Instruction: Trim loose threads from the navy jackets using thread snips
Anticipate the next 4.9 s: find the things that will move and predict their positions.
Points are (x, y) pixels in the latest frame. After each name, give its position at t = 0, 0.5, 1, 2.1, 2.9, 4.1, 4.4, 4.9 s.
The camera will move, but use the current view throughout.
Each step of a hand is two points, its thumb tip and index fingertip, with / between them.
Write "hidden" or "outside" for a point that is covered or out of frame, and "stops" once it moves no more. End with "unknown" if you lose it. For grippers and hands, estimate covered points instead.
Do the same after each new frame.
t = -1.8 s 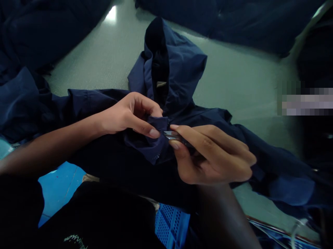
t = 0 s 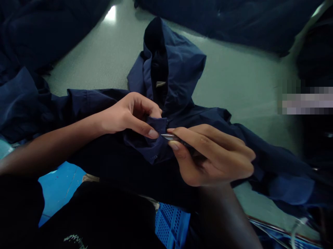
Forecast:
metal thread snips: (177, 139) (182, 133) (179, 139) (187, 139) (184, 134) (182, 137) stops
right hand: (170, 138)/(169, 132) (173, 133)/(174, 126) (169, 138)/(170, 128) (178, 134)/(174, 132) (175, 132)/(175, 126) (174, 135)/(173, 128) stops

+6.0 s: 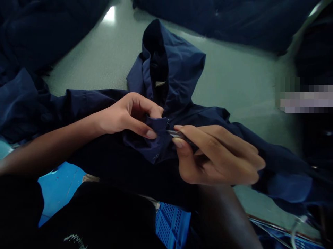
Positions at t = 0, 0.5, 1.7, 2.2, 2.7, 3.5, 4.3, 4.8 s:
metal thread snips: (182, 137) (181, 137) (193, 141) (189, 141) (190, 139) (186, 142) (181, 142) (185, 136)
left hand: (161, 142)/(159, 134) (160, 142)/(158, 135) (168, 143)/(165, 136) (169, 121)/(155, 132) (173, 120)/(159, 131) (178, 131)/(151, 136) (176, 134)/(152, 138) (176, 133)/(150, 137)
right hand: (176, 134)/(175, 130) (173, 135)/(173, 129) (164, 144)/(176, 136) (164, 135)/(174, 139) (163, 135)/(174, 134) (167, 138)/(169, 139) (163, 138)/(167, 142) (165, 134)/(168, 140)

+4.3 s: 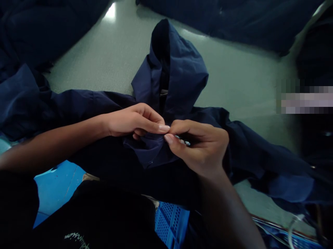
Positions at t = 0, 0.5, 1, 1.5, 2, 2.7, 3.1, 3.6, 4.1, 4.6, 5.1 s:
metal thread snips: (184, 141) (187, 136) (184, 147) (175, 152) (176, 154) (171, 153) (171, 155) (173, 154) (171, 154) (191, 128) (183, 136)
left hand: (179, 133)/(154, 137) (179, 133)/(152, 136) (178, 128)/(154, 133) (177, 129)/(154, 132) (177, 134)/(152, 135) (175, 136)/(153, 137) (173, 137)/(153, 138) (175, 133)/(152, 137) (174, 137)/(154, 139) (179, 124)/(147, 131) (179, 124)/(148, 131)
right hand: (165, 137)/(169, 141) (167, 133)/(170, 139) (169, 133)/(167, 133) (169, 136)/(166, 136) (161, 140)/(166, 136) (166, 139)/(163, 141) (164, 139)/(164, 141) (167, 138)/(166, 139) (166, 138)/(166, 142) (181, 131)/(181, 120) (164, 140)/(169, 127)

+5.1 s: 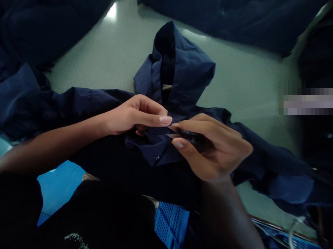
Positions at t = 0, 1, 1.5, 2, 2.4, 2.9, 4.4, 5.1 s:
metal thread snips: (186, 136) (184, 136) (184, 136) (186, 137) (195, 134) (186, 137) (183, 138) (183, 138)
left hand: (182, 124)/(151, 131) (183, 122)/(151, 131) (182, 124)/(152, 132) (182, 122)/(151, 131) (171, 137)/(153, 137) (169, 142)/(153, 141) (169, 148)/(148, 142) (169, 148)/(148, 141)
right hand: (167, 141)/(172, 128) (166, 138)/(171, 128) (165, 139)/(171, 129) (167, 139)/(173, 130) (182, 135)/(183, 125) (169, 137)/(177, 125) (168, 136)/(174, 131) (170, 135)/(175, 132)

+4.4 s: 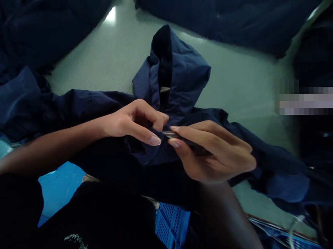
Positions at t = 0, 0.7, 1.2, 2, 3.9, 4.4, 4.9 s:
metal thread snips: (180, 138) (180, 138) (179, 138) (192, 135) (206, 125) (201, 127) (205, 131)
left hand: (167, 148)/(146, 142) (167, 148)/(146, 142) (166, 147)/(148, 142) (177, 146)/(169, 140) (177, 139)/(149, 136) (168, 142)/(175, 137) (167, 158)/(178, 146)
right hand: (166, 136)/(171, 131) (168, 135)/(173, 132) (166, 136)/(170, 132) (179, 131)/(182, 124) (198, 128)/(200, 114) (192, 131)/(196, 118) (181, 134)/(194, 118)

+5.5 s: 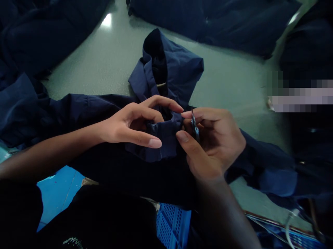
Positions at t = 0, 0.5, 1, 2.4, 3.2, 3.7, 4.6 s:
metal thread snips: (195, 128) (197, 131) (199, 143) (184, 140) (187, 135) (178, 139) (179, 136)
left hand: (162, 151)/(164, 142) (159, 149)/(157, 139) (163, 156)/(161, 139) (166, 152)/(162, 140) (167, 121)/(141, 131) (168, 122)/(141, 131) (163, 120)/(142, 129)
right hand: (175, 131)/(185, 118) (175, 132)/(187, 119) (175, 134)/(176, 131) (167, 136)/(169, 138) (172, 133)/(175, 122) (163, 139)/(163, 128) (166, 137)/(166, 128)

